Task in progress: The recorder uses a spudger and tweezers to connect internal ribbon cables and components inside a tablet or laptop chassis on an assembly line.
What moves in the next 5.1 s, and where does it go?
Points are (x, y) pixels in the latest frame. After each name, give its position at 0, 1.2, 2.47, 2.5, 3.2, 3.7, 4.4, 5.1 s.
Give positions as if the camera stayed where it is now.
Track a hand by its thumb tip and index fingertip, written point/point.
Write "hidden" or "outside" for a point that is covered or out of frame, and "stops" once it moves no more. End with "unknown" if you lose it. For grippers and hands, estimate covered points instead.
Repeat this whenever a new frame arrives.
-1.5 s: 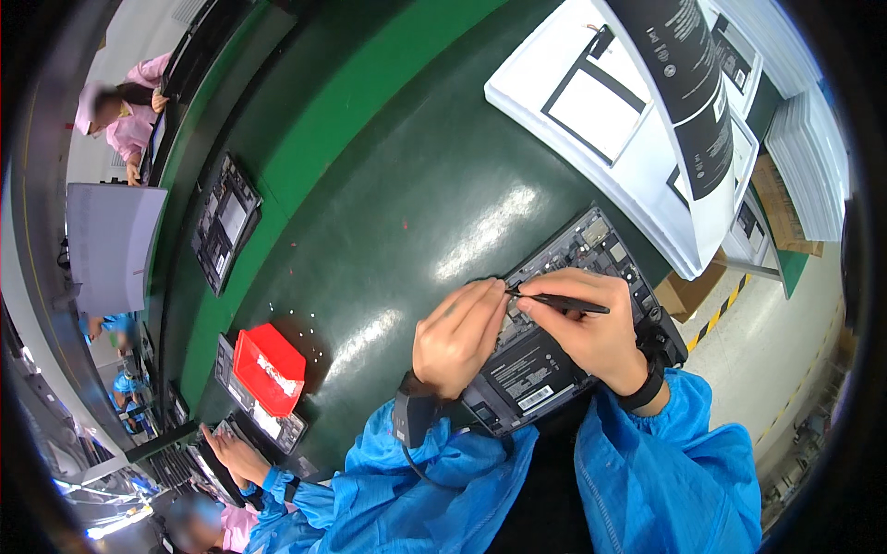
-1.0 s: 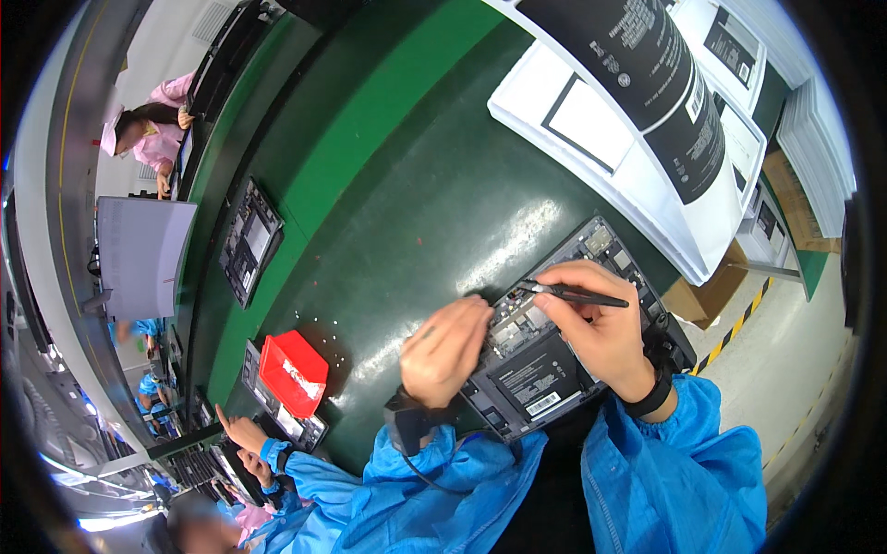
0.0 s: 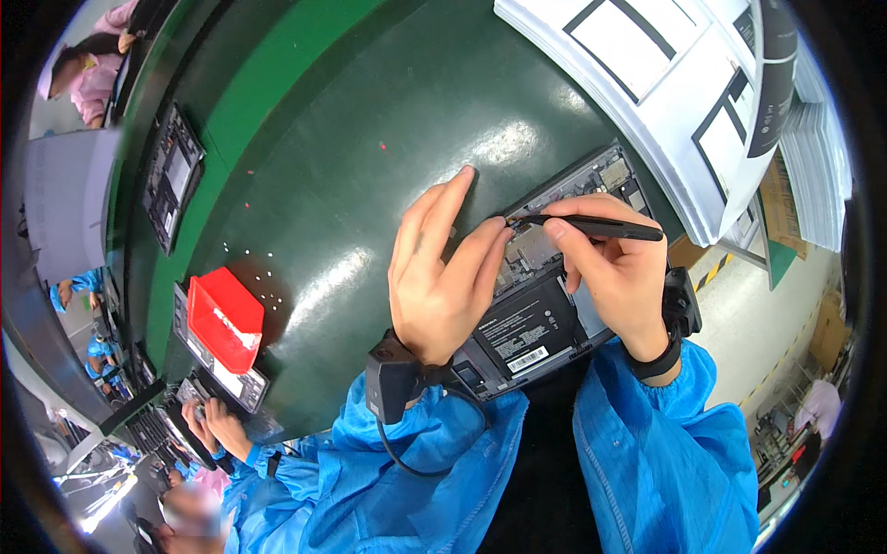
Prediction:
black tweezers: (596, 226) (600, 217) (591, 238) (592, 239) (556, 237) (562, 211) (818, 268) hidden
left hand: (495, 238)/(492, 220) (504, 230)/(496, 209) (503, 261)/(507, 235) (504, 261)/(507, 236) (490, 250)/(491, 231) (486, 238)/(493, 217) (482, 225)/(482, 209) (488, 224)/(486, 206)
right hand: (553, 230)/(550, 212) (557, 220)/(558, 202) (547, 237)/(547, 217) (548, 238)/(547, 218) (521, 234)/(522, 220) (530, 218)/(528, 194) (800, 242)/(796, 226) unknown

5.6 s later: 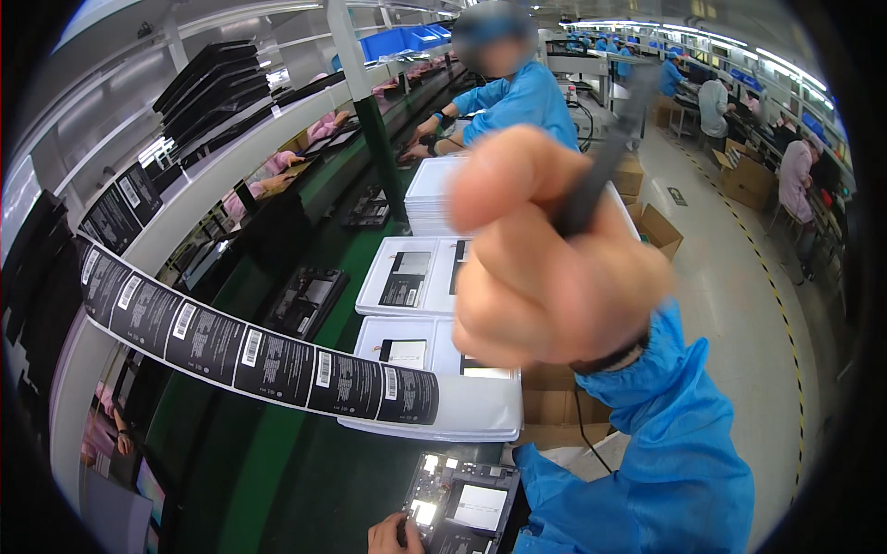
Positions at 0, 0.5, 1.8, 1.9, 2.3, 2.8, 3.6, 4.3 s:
black tweezers: (604, 159) (566, 229) (434, 472) (440, 469) (447, 484) (448, 483) (474, 448) (464, 431)
open tablet chassis with battery: (462, 510) (462, 510) (462, 510) (462, 510) (453, 514) (444, 512) (445, 498) (390, 500)
left hand: (411, 523)/(403, 516) (411, 521)/(404, 515) (422, 517)/(407, 496) (425, 513)/(415, 497) (431, 524)/(422, 507) (430, 522)/(419, 506) (383, 520)/(381, 513) (370, 552)/(343, 544)
right hand: (582, 210)/(540, 307) (543, 304)/(517, 321) (420, 481)/(426, 477) (428, 479)/(431, 474) (442, 497)/(433, 489) (441, 496)/(433, 489) (456, 462)/(445, 454) (448, 434)/(429, 431)

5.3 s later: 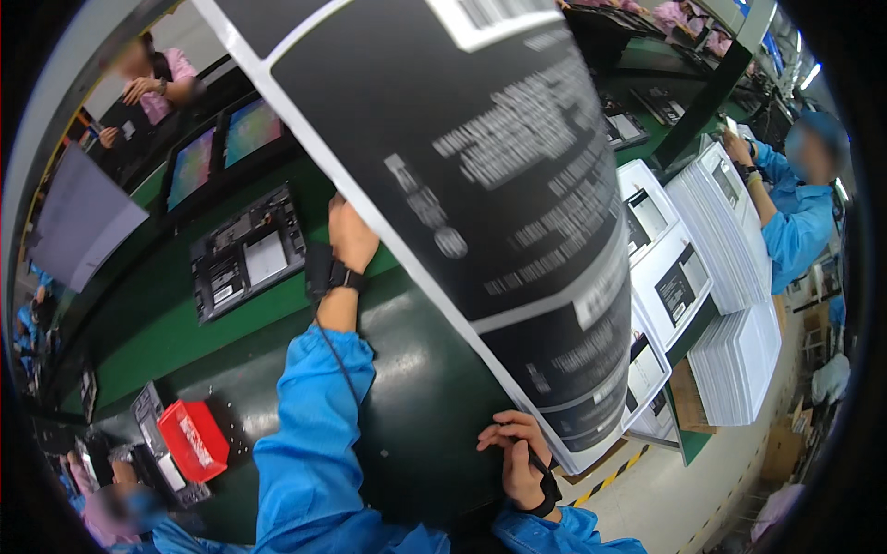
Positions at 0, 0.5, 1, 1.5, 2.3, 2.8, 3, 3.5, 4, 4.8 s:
black tweezers: (527, 452) (526, 450) (561, 437) (571, 479) (481, 471) (474, 471) (475, 473) (489, 466) (499, 461) (499, 457)
open tablet chassis with battery: (403, 182) (363, 190) (401, 349) (445, 454) (462, 481) stops
left hand: (382, 206)/(375, 189) (349, 192)/(349, 176) (311, 395)/(305, 348) (351, 492)/(345, 471) (427, 453)/(427, 444) (424, 455)/(426, 445) (425, 455)/(427, 444) (418, 456)/(422, 444) (189, 441)/(182, 436) (433, 457)/(433, 446)
right hand: (521, 441)/(499, 432) (515, 435)/(493, 426) (559, 423)/(560, 390) (573, 462)/(552, 450) (457, 466)/(463, 453) (451, 466)/(457, 454) (451, 467)/(455, 455) (462, 471)/(466, 456) (476, 462)/(481, 447) (478, 457)/(479, 444)

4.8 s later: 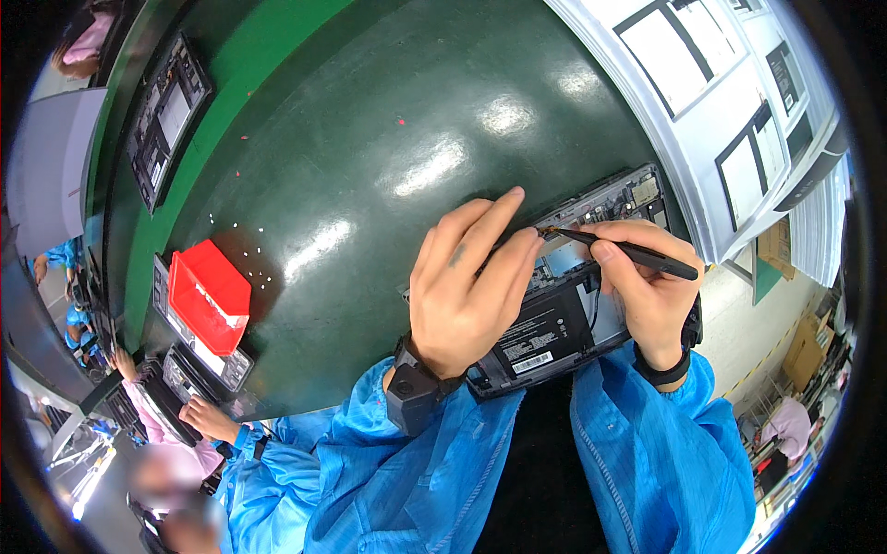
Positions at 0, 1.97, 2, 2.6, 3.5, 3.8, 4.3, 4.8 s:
black tweezers: (626, 252) (616, 246) (615, 250) (622, 244) (665, 228) (731, 229) (714, 196) (725, 220)
open tablet chassis with battery: (552, 288) (552, 288) (552, 288) (552, 288) (508, 207) (456, 127) outside outside
left hand: (524, 252)/(526, 233) (519, 257)/(531, 224) (518, 257)/(528, 226) (518, 261)/(531, 232) (417, 304)/(374, 245) (320, 205)/(304, 163) (224, 56)/(193, 69) outside
right hand: (595, 251)/(594, 228) (574, 243)/(578, 219) (573, 248)/(576, 223) (581, 239)/(584, 218) (625, 242)/(626, 219) (691, 233)/(695, 206) (691, 184)/(692, 170) (698, 206)/(706, 190)

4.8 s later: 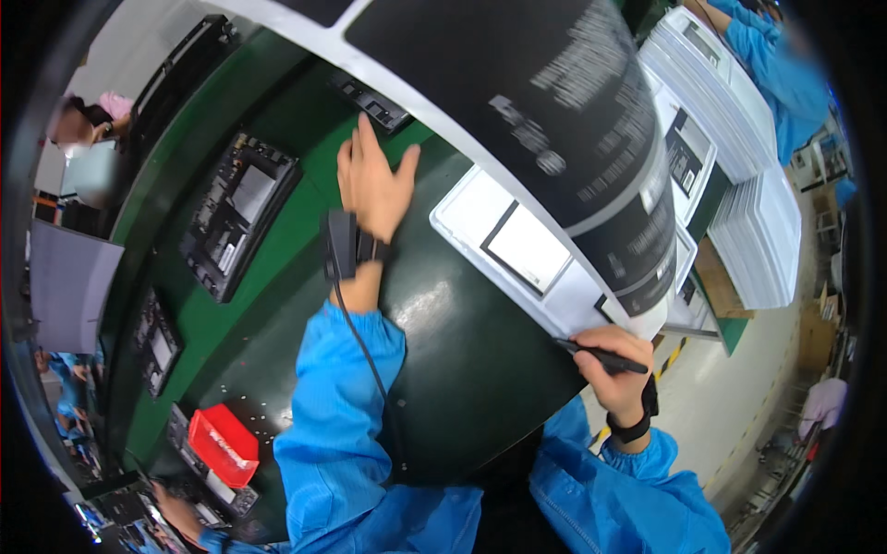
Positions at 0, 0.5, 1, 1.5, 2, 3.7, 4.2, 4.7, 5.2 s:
black tweezers: (604, 357) (623, 348) (628, 334) (609, 359) (563, 421) (545, 401) (546, 391) (543, 386) (533, 388)
open tablet chassis with battery: (374, 101) (377, 86) (334, 204) (434, 404) (471, 431) (493, 422) stops
left hand: (404, 156)/(365, 125) (358, 100)/(326, 105) (306, 171)/(313, 170) (368, 493)/(355, 451) (457, 391)/(450, 380) (416, 408)/(417, 399) (236, 440)/(219, 428) (467, 394)/(468, 382) (460, 397)/(457, 387)
right hand: (576, 357)/(581, 342) (600, 347)/(602, 338) (610, 327)/(607, 318) (615, 360)/(592, 348) (532, 430)/(534, 410) (516, 407)/(516, 393) (518, 398)/(518, 382) (515, 391)/(514, 377) (505, 392)/(504, 377)

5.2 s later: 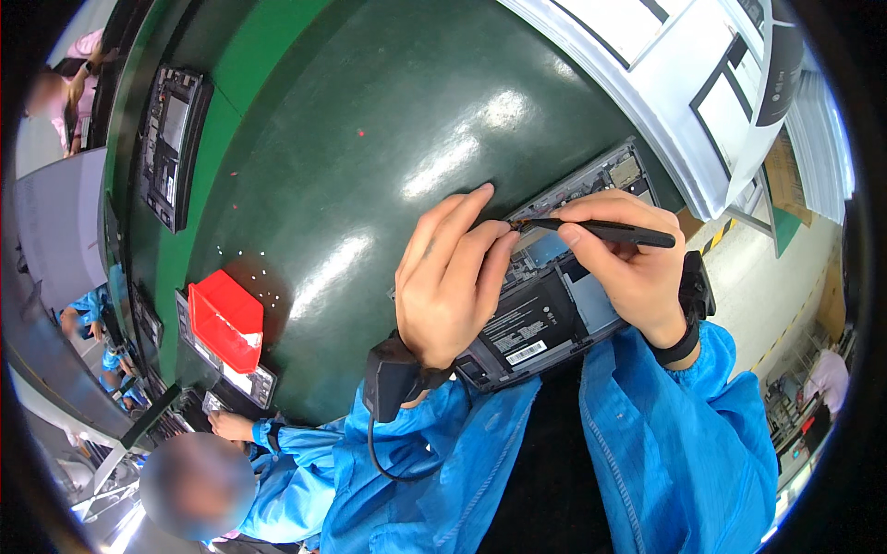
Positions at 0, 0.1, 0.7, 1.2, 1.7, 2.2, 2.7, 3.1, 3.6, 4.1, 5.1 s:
black tweezers: (604, 231) (605, 229) (604, 232) (603, 241) (605, 251) (592, 253) (589, 261) (585, 263) (592, 259) (601, 243) (678, 165)
open tablet chassis with battery: (543, 274) (543, 274) (543, 274) (543, 274) (543, 274) (543, 274) (543, 274) (543, 274) (543, 274) (543, 274) (530, 260)
left hand: (502, 238)/(497, 223) (502, 236)/(498, 222) (502, 234)/(494, 223) (493, 267)/(514, 231) (503, 268)/(515, 238) (502, 262)/(509, 238) (498, 262)/(507, 242) (495, 261)/(505, 240) (498, 264)/(505, 239) (497, 263)/(509, 240) (446, 315)/(391, 241)
right hand: (566, 232)/(564, 211) (565, 230)/(563, 208) (562, 231)/(561, 209) (561, 241)/(563, 219) (561, 246)/(564, 227) (553, 252)/(553, 231) (548, 257)/(547, 235) (549, 262)/(549, 239) (553, 256)/(552, 234) (562, 236)/(563, 219) (634, 168)/(614, 153)

